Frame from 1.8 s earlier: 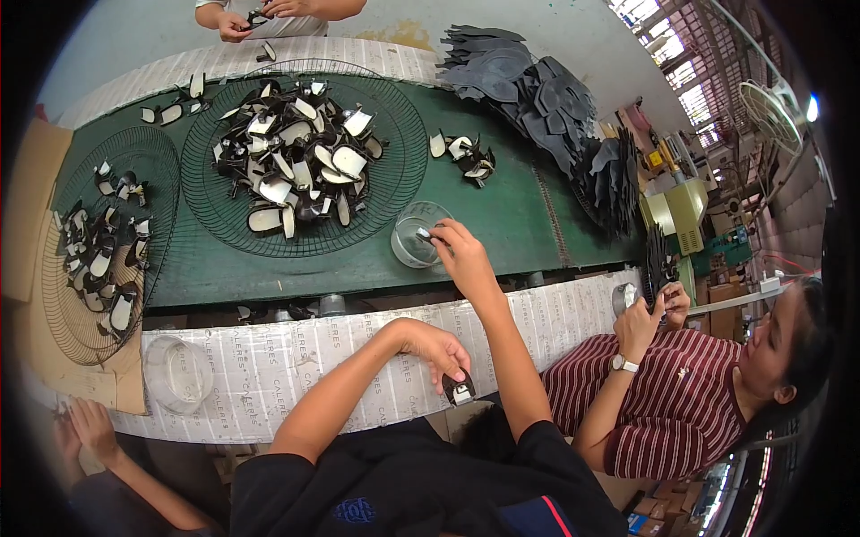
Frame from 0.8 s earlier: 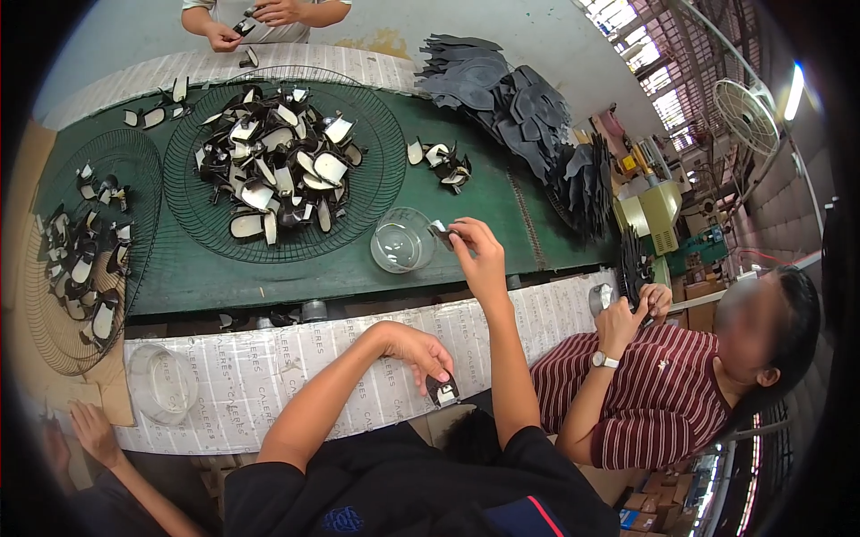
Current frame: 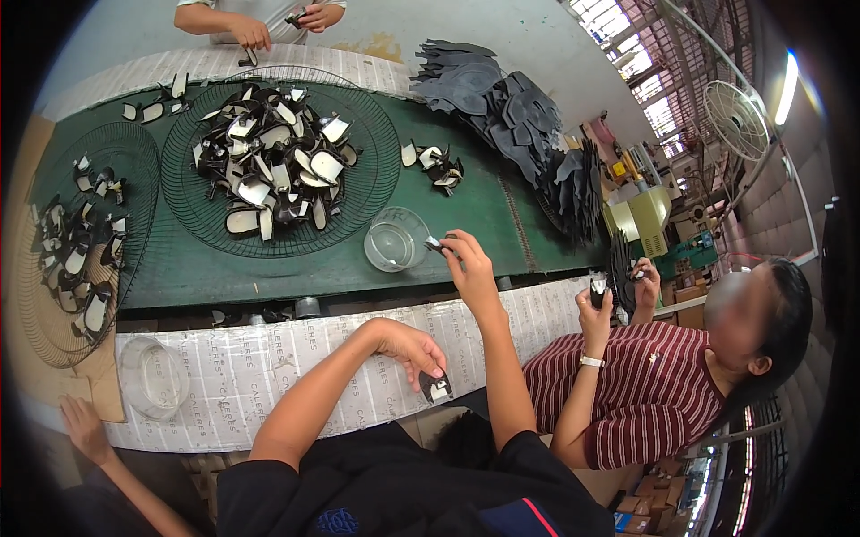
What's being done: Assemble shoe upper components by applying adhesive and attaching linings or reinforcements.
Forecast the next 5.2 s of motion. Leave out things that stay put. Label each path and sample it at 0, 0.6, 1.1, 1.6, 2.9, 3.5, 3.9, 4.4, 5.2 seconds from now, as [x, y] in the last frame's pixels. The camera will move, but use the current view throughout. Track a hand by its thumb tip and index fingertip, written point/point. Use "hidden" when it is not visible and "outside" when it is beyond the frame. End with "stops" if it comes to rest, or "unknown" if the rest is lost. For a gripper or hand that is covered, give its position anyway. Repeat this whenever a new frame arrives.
metal clip applicator with white pad: [435, 246] [447, 251] [438, 255] [455, 257] [459, 387] [459, 464] [445, 456] [460, 455] [454, 443]
black shoe heel piece with cream lining: [435, 387] [434, 385] [434, 385] [434, 381] [358, 422] [395, 430] [401, 434] [398, 427] [407, 434]
left hand: [441, 375]/[439, 380] [439, 374]/[438, 378] [440, 375]/[439, 379] [439, 376]/[438, 380] [346, 431]/[351, 414] [389, 444]/[387, 417] [395, 447]/[392, 424] [389, 440]/[386, 419] [401, 447]/[397, 433]
right hand: [449, 251]/[447, 241] [460, 258]/[459, 248] [454, 260]/[455, 250] [471, 264]/[473, 254] [479, 388]/[466, 376] [466, 468]/[481, 462] [445, 468]/[456, 465] [474, 456]/[475, 443] [452, 454]/[458, 447]

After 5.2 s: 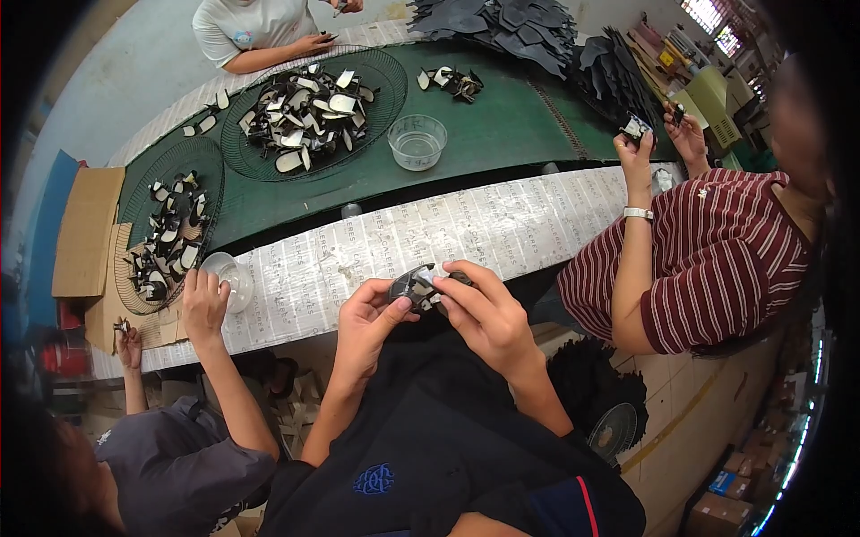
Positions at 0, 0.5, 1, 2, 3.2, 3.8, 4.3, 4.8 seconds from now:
metal clip applicator with white pad: [442, 279] [474, 274] [445, 292] [458, 232] [462, 253] [413, 291] [450, 233] [449, 232]
black shoe heel piece with cream lining: [413, 287] [412, 288] [412, 285] [384, 328] [384, 279] [390, 284] [382, 262] hidden
left hand: [405, 299]/[405, 287] [392, 292]/[403, 288] [399, 290]/[404, 290] [373, 336]/[400, 309] [375, 290]/[377, 264] [381, 291]/[382, 268] [367, 274]/[375, 260] [267, 161]/[285, 148]
right hand: [448, 299]/[442, 280] [490, 283]/[493, 262] [454, 306]/[456, 281] [479, 230]/[474, 219] [482, 261]/[482, 241] [427, 317]/[419, 296] [469, 232]/[462, 222] [468, 229]/[461, 222]

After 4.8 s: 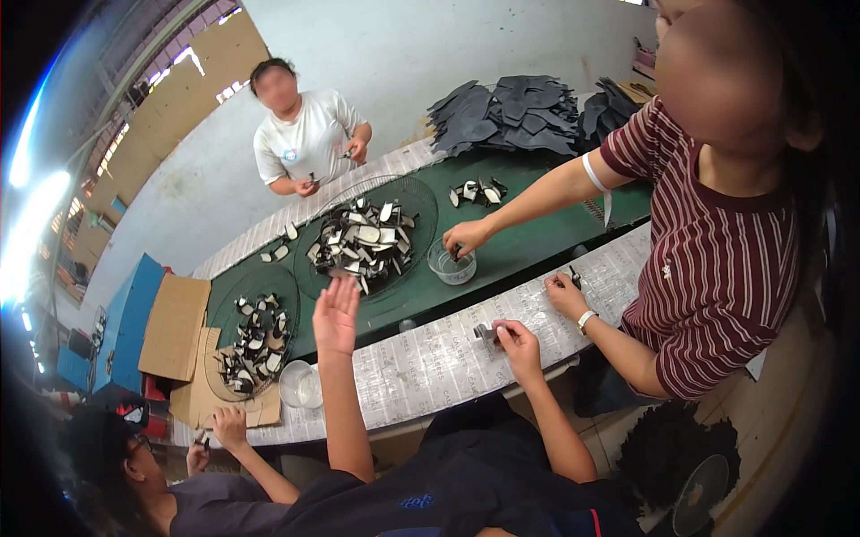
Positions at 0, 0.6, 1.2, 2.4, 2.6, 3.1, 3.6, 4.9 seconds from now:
metal clip applicator with white pad: [486, 334] [485, 333] [486, 338] [487, 334] [486, 335] [488, 331] [489, 334] [418, 390]
black shoe heel piece with cream lining: [454, 197] [454, 197] [454, 197] hidden hidden [453, 177] [391, 361] [403, 377]
left hand: [329, 292]/[342, 280] [385, 297]/[395, 290] [452, 194]/[452, 185] [461, 214]/[459, 207] [452, 219]/[447, 217] [444, 188]/[448, 183] [394, 370]/[393, 361] [397, 387]/[408, 378]
right hand: [502, 330]/[497, 324] [498, 330]/[494, 325] [499, 335]/[495, 328] [504, 328]/[499, 324] [500, 332]/[495, 326] [501, 329]/[496, 324] [505, 330]/[499, 324] [434, 401]/[428, 385]

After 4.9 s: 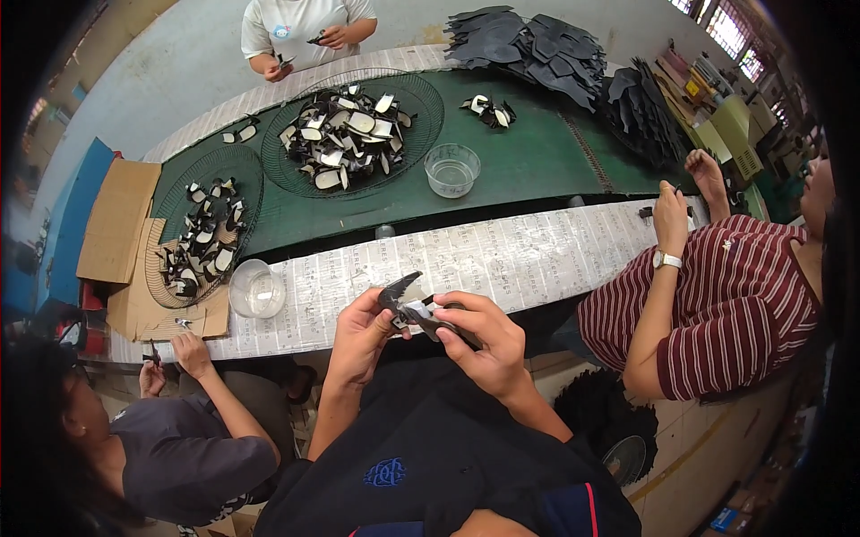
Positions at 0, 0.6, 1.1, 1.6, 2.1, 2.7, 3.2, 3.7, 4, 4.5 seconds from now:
metal clip applicator with white pad: [427, 317] [441, 300] [450, 285] [465, 292] [454, 295] [470, 284] [455, 300] [470, 285] [453, 300] [485, 271]
black shoe heel piece with cream lining: [402, 297] [411, 297] [417, 297] [416, 295] [422, 298] stops
left hand: [391, 307]/[401, 297] [405, 310]/[412, 296] [409, 310]/[414, 294] [396, 303]/[408, 293] [411, 312]/[414, 301] [411, 311]/[414, 302] [410, 306]/[415, 302] [411, 305]/[415, 303] [410, 304]/[414, 301] [407, 310]/[417, 303]
right hand: [443, 331]/[442, 312] [452, 319]/[449, 298] [455, 307]/[456, 286] [482, 303]/[484, 283] [459, 314]/[458, 293] [478, 301]/[481, 279] [460, 318]/[464, 295] [474, 303]/[479, 284] [454, 320]/[458, 299] [496, 280]/[500, 263]

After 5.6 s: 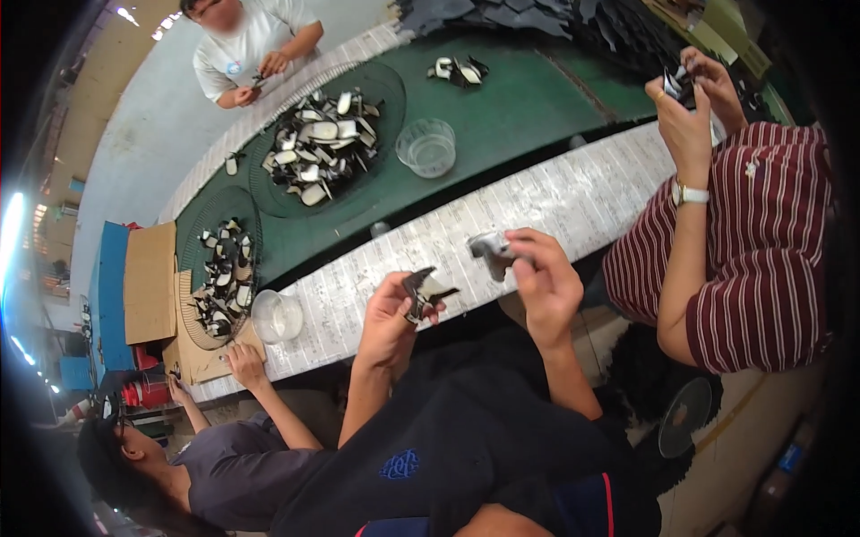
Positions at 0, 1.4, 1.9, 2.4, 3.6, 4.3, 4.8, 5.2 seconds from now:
metal clip applicator with white pad: [492, 252] [483, 228] [479, 229] [480, 230] [478, 231] [488, 227] stops
black shoe heel piece with cream lining: [425, 294] [400, 271] [300, 172] hidden hidden hidden hidden hidden
black shoe heel piece with cream lining: [443, 67] [443, 67] [443, 67] [443, 67] [457, 76] [428, 277] [409, 294] [409, 293]
left hand: [425, 304]/[420, 279] [390, 286]/[395, 273] [288, 188]/[301, 175] [430, 77]/[422, 69] [451, 67]/[452, 59] [435, 304]/[440, 284] [409, 317]/[415, 306] [405, 306]/[399, 289]
right hand: [513, 264]/[510, 245] [498, 223]/[492, 217] [495, 225]/[490, 218] [496, 226]/[490, 221] [492, 225]/[486, 220] [505, 219]/[498, 215] [501, 223]/[495, 219] [499, 222]/[492, 218]

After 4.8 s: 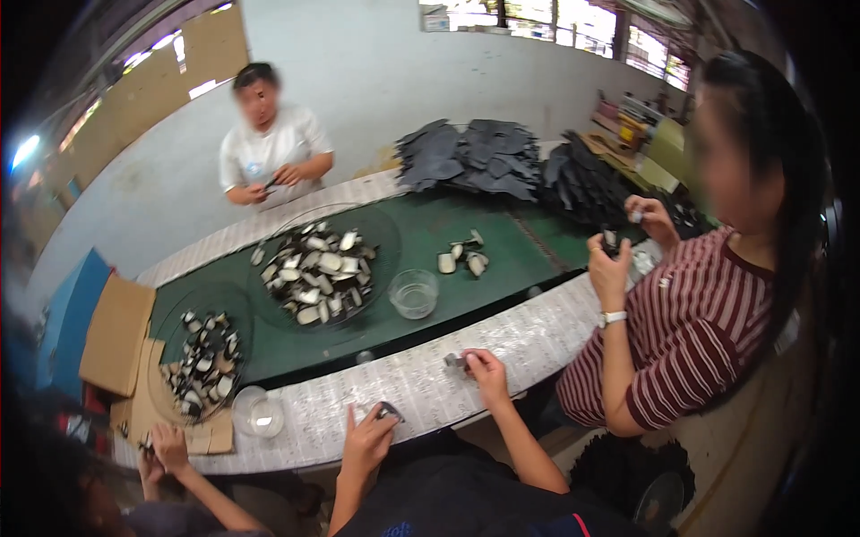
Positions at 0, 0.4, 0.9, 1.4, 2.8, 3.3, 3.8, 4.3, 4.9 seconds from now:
metal clip applicator with white pad: [458, 362] [457, 361] [459, 363] [415, 407] [467, 401] [413, 440] [401, 463] [464, 430] [427, 422]
black shoe heel piece with cream lining: [388, 412] [387, 412] [373, 403] [383, 405] [355, 448] [381, 435] [386, 435] [363, 464] [406, 426]
left hand: [388, 431]/[394, 421] [384, 422]/[380, 407] [373, 414]/[362, 399] [378, 415]/[375, 398] [346, 447]/[361, 435] [374, 439]/[374, 425] [378, 443]/[380, 423] [351, 459]/[364, 444] [404, 439]/[396, 422]
right hand: [471, 357]/[465, 354] [469, 356]/[463, 353] [472, 357]/[466, 354] [435, 418]/[429, 402] [494, 396]/[480, 381] [442, 455]/[434, 440] [426, 474]/[416, 463] [484, 441]/[480, 422] [444, 441]/[435, 423]

